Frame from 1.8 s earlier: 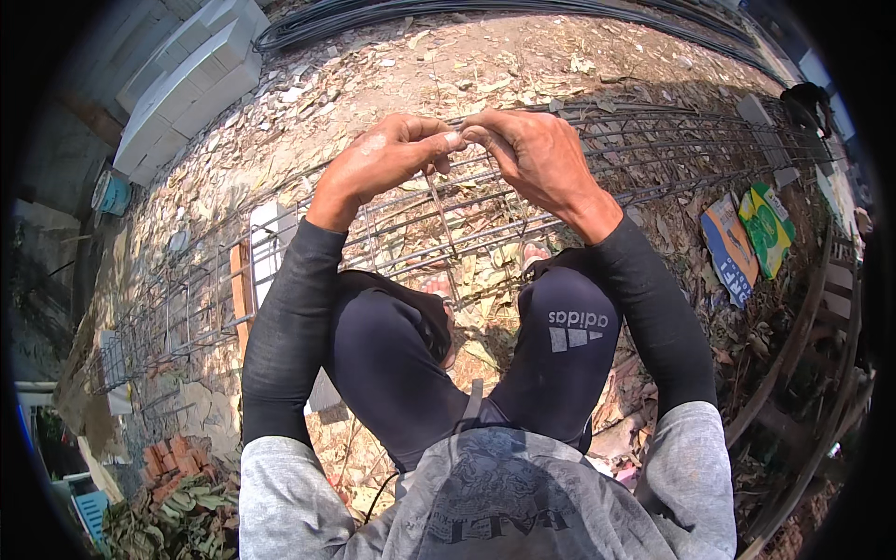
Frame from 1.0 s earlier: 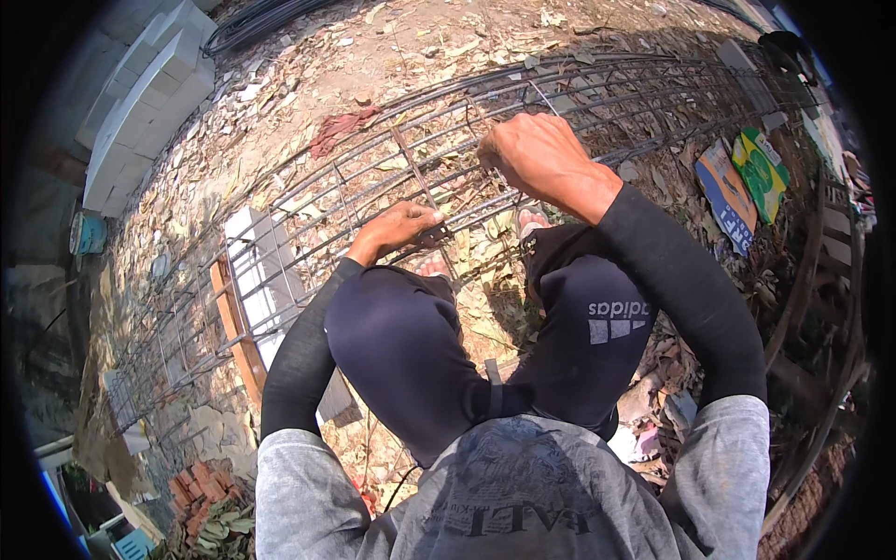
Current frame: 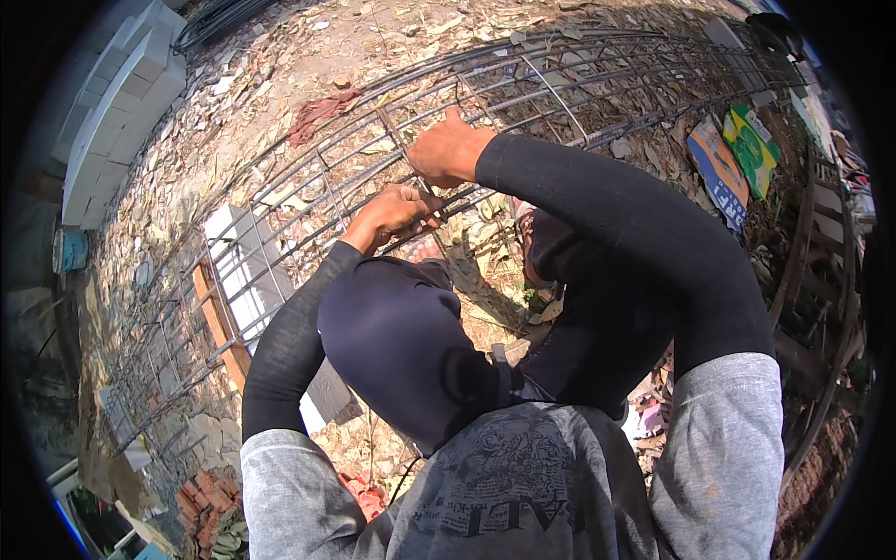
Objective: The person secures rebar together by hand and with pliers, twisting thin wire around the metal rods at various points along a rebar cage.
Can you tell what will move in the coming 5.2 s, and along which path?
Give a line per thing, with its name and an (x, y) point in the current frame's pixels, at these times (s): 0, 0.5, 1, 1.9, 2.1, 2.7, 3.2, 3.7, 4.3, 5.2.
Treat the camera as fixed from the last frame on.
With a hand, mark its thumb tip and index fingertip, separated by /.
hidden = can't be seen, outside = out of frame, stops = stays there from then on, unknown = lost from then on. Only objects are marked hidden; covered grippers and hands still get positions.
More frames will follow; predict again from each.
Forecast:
short piece of tie wire: (424, 189) (438, 204) (444, 211) (444, 204) (442, 201) (446, 222) (441, 221) (442, 222) (440, 210) (438, 188)
left hand: (428, 210)/(440, 207) (432, 203)/(439, 208) (439, 200)/(440, 206) (437, 199)/(438, 207) (439, 200)/(440, 209) (444, 198)/(439, 213) (441, 205)/(433, 215) (452, 209)/(436, 224) (440, 208)/(435, 211) (437, 213)/(442, 208)
right hand: (448, 175)/(436, 168) (444, 200)/(450, 185) (450, 210)/(449, 221) (454, 218)/(459, 214) (453, 216)/(458, 214) (443, 252)/(445, 245) (435, 254)/(440, 241) (423, 252)/(432, 239) (392, 167)/(396, 163) (381, 176)/(401, 183)

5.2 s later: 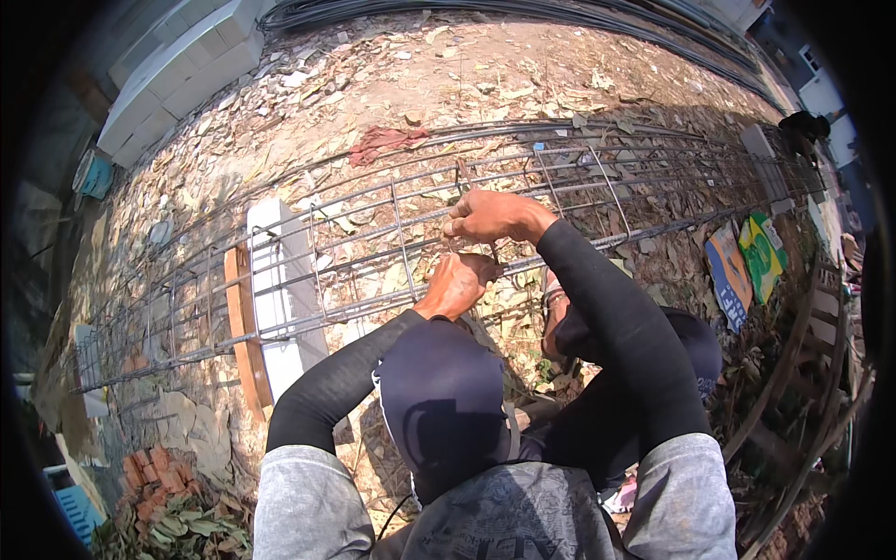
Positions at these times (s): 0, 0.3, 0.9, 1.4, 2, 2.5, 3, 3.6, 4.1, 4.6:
metal tying pliers: hidden hidden hidden hidden hidden hidden hidden (630, 236) (538, 289) (521, 293)
short piece of tie wire: (486, 252) (468, 253) (490, 273) (486, 274) (456, 275) (467, 277) (474, 273) (482, 268) (491, 271) (490, 272)
left hand: (477, 274)/(481, 270) (467, 275)/(465, 276) (484, 261)/(475, 274) (485, 267)/(476, 278) (460, 265)/(452, 277) (481, 279)/(474, 288) (501, 263)/(494, 269) (483, 263)/(475, 274) (492, 264)/(485, 274) (491, 262)/(482, 272)
right hand: (442, 228)/(456, 239) (471, 243)/(485, 253) (498, 271)/(509, 287) (496, 277)/(493, 284) (691, 305)/(682, 301) (554, 360)/(574, 352) (592, 310)/(603, 290) (668, 292)/(651, 235) (565, 318)/(551, 275) (560, 323)/(546, 287)

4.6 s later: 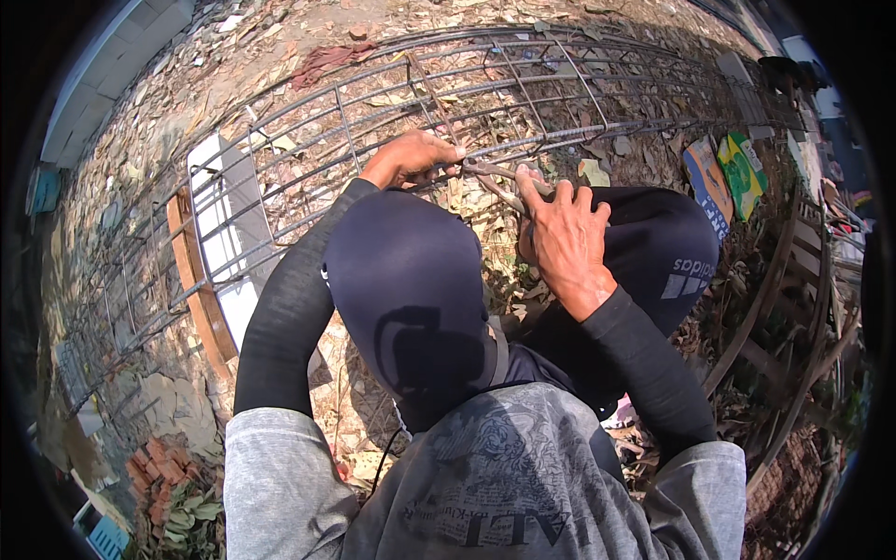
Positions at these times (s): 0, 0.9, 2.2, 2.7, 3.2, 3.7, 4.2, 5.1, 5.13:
metal tying pliers: (501, 182) (496, 209) (514, 185) (481, 220) (497, 228) (470, 160) (214, 92) (330, 2) outside
short piece of tie wire: (463, 162) (465, 162) (467, 159) (446, 162) (454, 180) hidden hidden hidden hidden
bundle of thin tie wires: (699, 197) (699, 197) (699, 197) (699, 197) (699, 197) (699, 197) (699, 197) (711, 236) (710, 233)
left hand: (464, 154)/(455, 167) (463, 156)/(456, 167) (452, 156)/(443, 170) (447, 140)/(430, 160) (341, 74)/(356, 89) (449, 240)/(463, 116) (229, 87)/(242, 110) outside/(366, 4) outside/(379, 0)
right hand: (548, 214)/(529, 173) (505, 232)/(497, 255) (540, 229)/(559, 179) (496, 244)/(485, 265) (508, 244)/(503, 257) (515, 197)/(506, 184) (687, 199)/(688, 192) (682, 242)/(678, 236) (681, 240)/(677, 233)

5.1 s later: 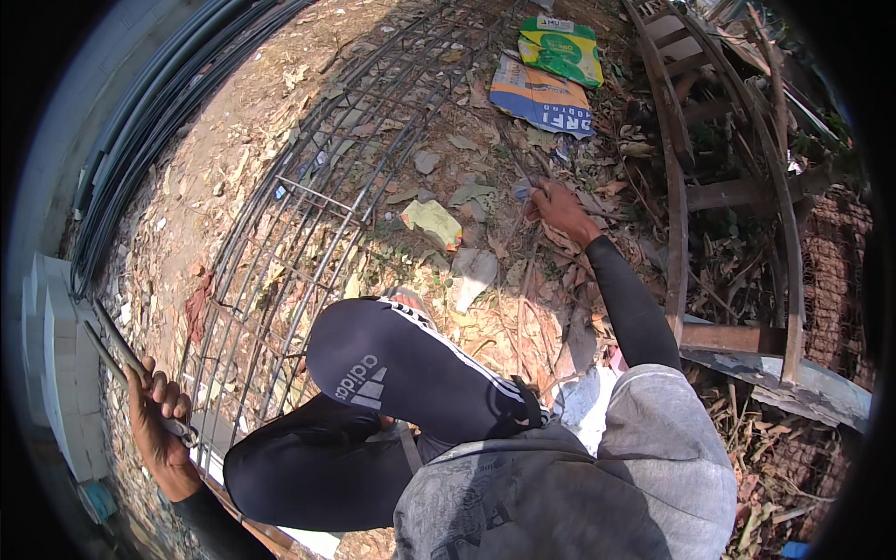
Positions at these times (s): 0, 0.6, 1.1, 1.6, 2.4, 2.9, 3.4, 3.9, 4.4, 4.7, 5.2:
metal tying pliers: (137, 378) (155, 360) (118, 371) (121, 428) (115, 379) (114, 556) hidden hidden hidden hidden hidden
bundle of thin tie wires: (529, 176) (492, 19) (120, 311) (160, 348) (188, 383) (164, 537) hidden hidden hidden hidden hidden
small wooden stool: hidden hidden hidden hidden (466, 454) (404, 461) (294, 462) (135, 427) (159, 498) (153, 458) (131, 518)
left hand: (127, 368)/(148, 357) (149, 339)/(166, 331) (81, 359)/(94, 349) (94, 426)/(106, 431) (109, 369)/(116, 370) unknown
right hand: (529, 194)/(528, 187) outside (151, 343)/(117, 311) (516, 367)/(523, 360) (474, 455)/(458, 434) (648, 415)/(617, 376) (565, 77)/(509, 61) (119, 438)/(98, 344) (143, 508)/(127, 435) (133, 466)/(128, 398) (110, 531)/(81, 463)

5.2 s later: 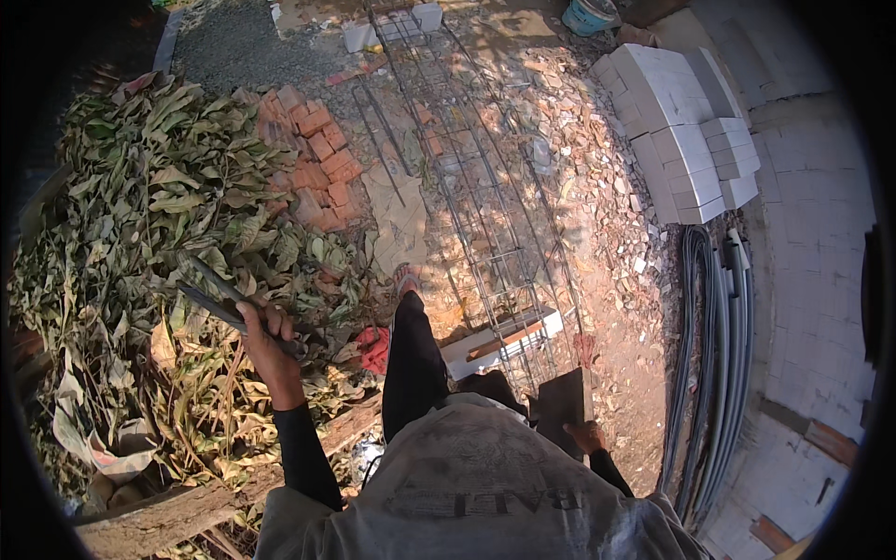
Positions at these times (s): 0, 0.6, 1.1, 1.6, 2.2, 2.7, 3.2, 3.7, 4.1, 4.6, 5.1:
metal tying pliers: (232, 305) (279, 158) (323, 123) (396, 81) (418, 135) (450, 189) (493, 189) (524, 202) (535, 225) (545, 226) (511, 223)
bundle of thin tie wires: (336, 350) (353, 200) (416, 139) (471, 104) (486, 130) (502, 152) (519, 148) (530, 146) (539, 158) (533, 159) (524, 170)
small wooden stool: (560, 412) hidden hidden (675, 207) (635, 164) (610, 113) (571, 68) (557, 47) (564, 56) (555, 46) (555, 49)
left hand: (240, 307)/(264, 308) (288, 156)/(305, 169) (332, 111)/(351, 124) (408, 79)/(421, 93) (422, 127)/(436, 138) (446, 175)/(461, 180) (484, 184)/(496, 180) (515, 198)/(520, 193) (527, 222)/(534, 214) (535, 225)/(538, 216) (497, 223)/(503, 214)
right hand: (566, 430)/(586, 431) (551, 408)/(570, 419) (606, 298)/(620, 296) (679, 204)/(692, 212) (640, 178)/(648, 179) (626, 125)/(632, 122) (580, 70)/(587, 65) (566, 50)/(572, 42) (585, 62)/(589, 55) (572, 50)/(581, 40) (571, 50)/(580, 43)

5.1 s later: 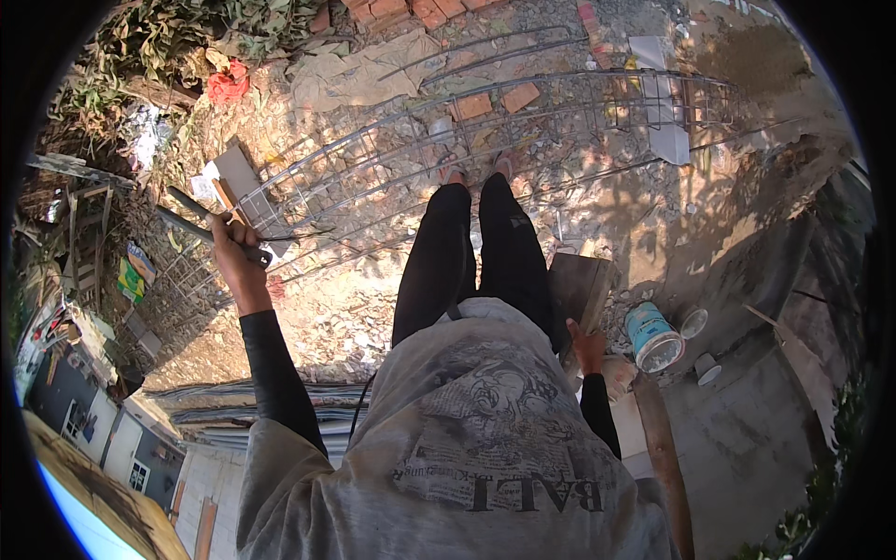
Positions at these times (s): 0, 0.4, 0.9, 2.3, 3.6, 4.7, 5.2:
metal tying pliers: (213, 231) (230, 162) (206, 250) (255, 255) (340, 375) (272, 373) (284, 387)
bundle of thin tie wires: (308, 235) (346, 179) (298, 238) (341, 252) (385, 321) (305, 326) (318, 335)
small wooden stool: (578, 297) (566, 342) (594, 304) (601, 292) (587, 165) (566, 233) (550, 227)
left hand: (208, 215)/(230, 217) (232, 149)/(254, 155) (206, 236)/(224, 235) (246, 240)/(264, 242) (327, 374)/(342, 360) (262, 368)/(273, 363) (272, 383)/(282, 376)
right hand: (568, 320)/(584, 333) (548, 365)/(564, 377) (587, 325)/(605, 341) (587, 318)/(600, 330) (588, 200)/(608, 185) (565, 276)/(593, 270) (552, 260)/(584, 252)

